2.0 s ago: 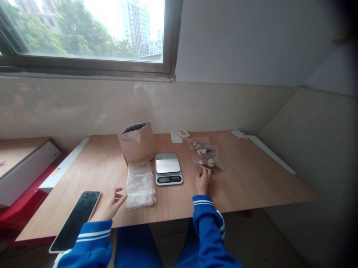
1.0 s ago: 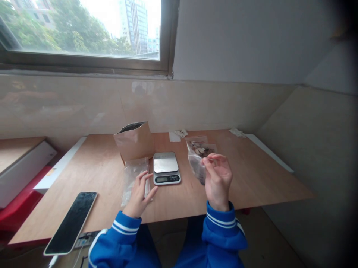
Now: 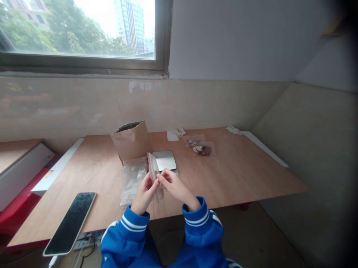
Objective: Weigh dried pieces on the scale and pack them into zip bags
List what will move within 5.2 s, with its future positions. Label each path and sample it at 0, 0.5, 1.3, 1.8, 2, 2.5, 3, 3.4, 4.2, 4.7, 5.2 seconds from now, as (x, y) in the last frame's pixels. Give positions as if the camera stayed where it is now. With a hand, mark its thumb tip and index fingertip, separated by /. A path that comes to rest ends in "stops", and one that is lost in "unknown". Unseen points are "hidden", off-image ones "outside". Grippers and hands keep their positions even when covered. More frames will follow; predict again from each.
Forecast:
clear zip bag with red seal: (155, 176) (159, 183) (169, 179) (151, 174) (150, 176) (154, 180) (152, 184) (152, 183) (138, 172) stops
handful of brown dried slices: hidden hidden hidden hidden hidden (155, 175) (160, 178) (161, 177) (153, 143) (137, 127) (138, 132)
left hand: (161, 179)/(160, 179) (158, 181)/(160, 190) (143, 176)/(154, 190) (146, 180)/(154, 180) (140, 182)/(147, 179) (145, 185)/(148, 178) (149, 185)/(150, 178) (149, 184)/(152, 180) (134, 182)/(137, 176) stops
right hand: (158, 174)/(162, 181) (159, 179)/(163, 188) (185, 170)/(184, 181) (164, 173)/(170, 181) (163, 173)/(169, 173) (154, 180)/(159, 170) (151, 184)/(157, 174) (154, 180)/(158, 169) (154, 143)/(153, 138) (137, 126)/(134, 123) (137, 134)/(136, 125)

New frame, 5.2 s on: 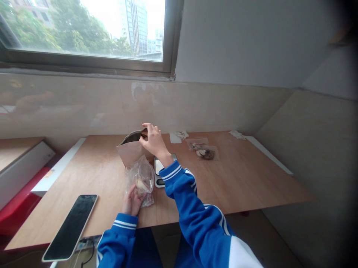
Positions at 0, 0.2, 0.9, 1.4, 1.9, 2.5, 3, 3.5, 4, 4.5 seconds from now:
handful of pale dried slices: (141, 184) (141, 184) (141, 184) (141, 184) (141, 184) (142, 183) (154, 162) (134, 126) (135, 137) hidden
right hand: (143, 136)/(142, 127) (141, 138)/(143, 131) (141, 140)/(140, 138) (147, 145)/(145, 141) (150, 172)/(144, 174) (146, 192)/(141, 182) (151, 170)/(154, 154) (137, 131)/(133, 118) (133, 140)/(132, 136) (155, 154)/(147, 156)

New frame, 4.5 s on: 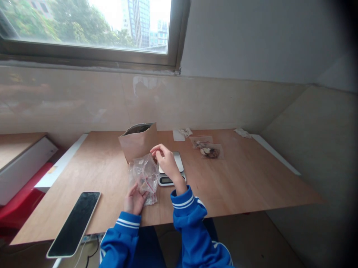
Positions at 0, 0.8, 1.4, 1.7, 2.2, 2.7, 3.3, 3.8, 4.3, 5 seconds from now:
clear zip bag with red seal: (144, 176) (146, 176) (145, 175) (144, 175) (144, 176) (147, 177) (160, 175) (164, 185) (144, 185) (147, 172)
small dark dried slices: hidden (146, 179) (156, 147) (144, 118) (141, 129) hidden hidden hidden hidden hidden
left hand: (139, 185)/(141, 174) (142, 185)/(143, 176) (143, 184)/(144, 177) (142, 184)/(144, 176) (143, 185)/(144, 177) (143, 184)/(145, 176) (147, 184)/(154, 182) (147, 175)/(153, 176) (132, 175)/(134, 173) (141, 182)/(136, 177)
right hand: (159, 152)/(151, 153) (151, 185)/(150, 184) (157, 150)/(158, 146) (143, 123)/(145, 117) (140, 132)/(139, 130) (158, 156)/(157, 155) (178, 156)/(170, 161) (175, 159)/(168, 167) (162, 169)/(156, 167) (158, 172)/(157, 171)

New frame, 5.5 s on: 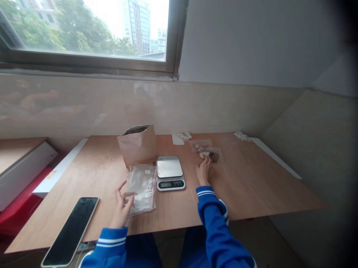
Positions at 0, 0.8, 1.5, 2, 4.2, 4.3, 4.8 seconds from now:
clear zip bag with red seal: (210, 156) (209, 156) (207, 165) (181, 181) (164, 194) (159, 196) (152, 190)
left hand: (134, 194)/(125, 183) (132, 197)/(131, 184) (145, 193)/(148, 183) (165, 193)/(165, 180) unknown
right hand: (200, 164)/(205, 157) (200, 165)/(199, 158) (213, 173)/(209, 168) (194, 168)/(194, 162) (180, 175)/(181, 186) (177, 176)/(179, 187) (175, 173)/(175, 172)

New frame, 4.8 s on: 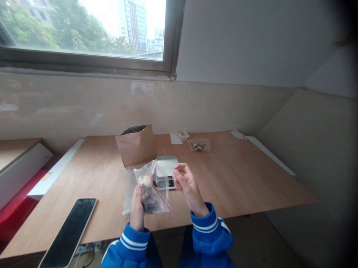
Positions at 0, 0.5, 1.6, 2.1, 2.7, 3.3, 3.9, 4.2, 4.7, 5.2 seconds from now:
clear zip bag with red seal: (152, 189) (149, 190) hidden (153, 187) (142, 183) stops
brown paper pouch: (136, 147) (136, 147) (136, 147) (136, 147) (136, 147) (136, 147) (134, 151) (135, 154) stops
large handful of dried slices: hidden (148, 180) (154, 185) (155, 185) (164, 174) (132, 124) (131, 136) (131, 141) (132, 147) (134, 147)
small handful of dark-edged dried slices: hidden hidden hidden (149, 200) (139, 190) stops
right hand: (174, 172)/(174, 171) (150, 191)/(148, 173) (151, 193)/(152, 183) (152, 188)/(154, 181) (166, 169)/(164, 168) (133, 126)/(131, 122) (130, 137)/(131, 135) (125, 144)/(133, 143) (134, 144)/(139, 141) (134, 144)/(137, 147)

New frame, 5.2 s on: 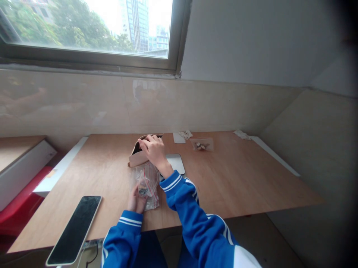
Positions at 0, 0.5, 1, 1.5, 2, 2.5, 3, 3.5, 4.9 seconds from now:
clear zip bag with red seal: (146, 182) (146, 183) (146, 183) (145, 182) (145, 183) (146, 183) (146, 182) (146, 182) (168, 182)
small handful of dark-edged dried slices: (143, 191) (143, 191) (144, 190) (147, 186) (151, 181) (152, 172) (160, 144) (152, 141) hidden
right hand: (139, 142)/(141, 145) (156, 159)/(152, 158) (144, 193)/(141, 188) unknown

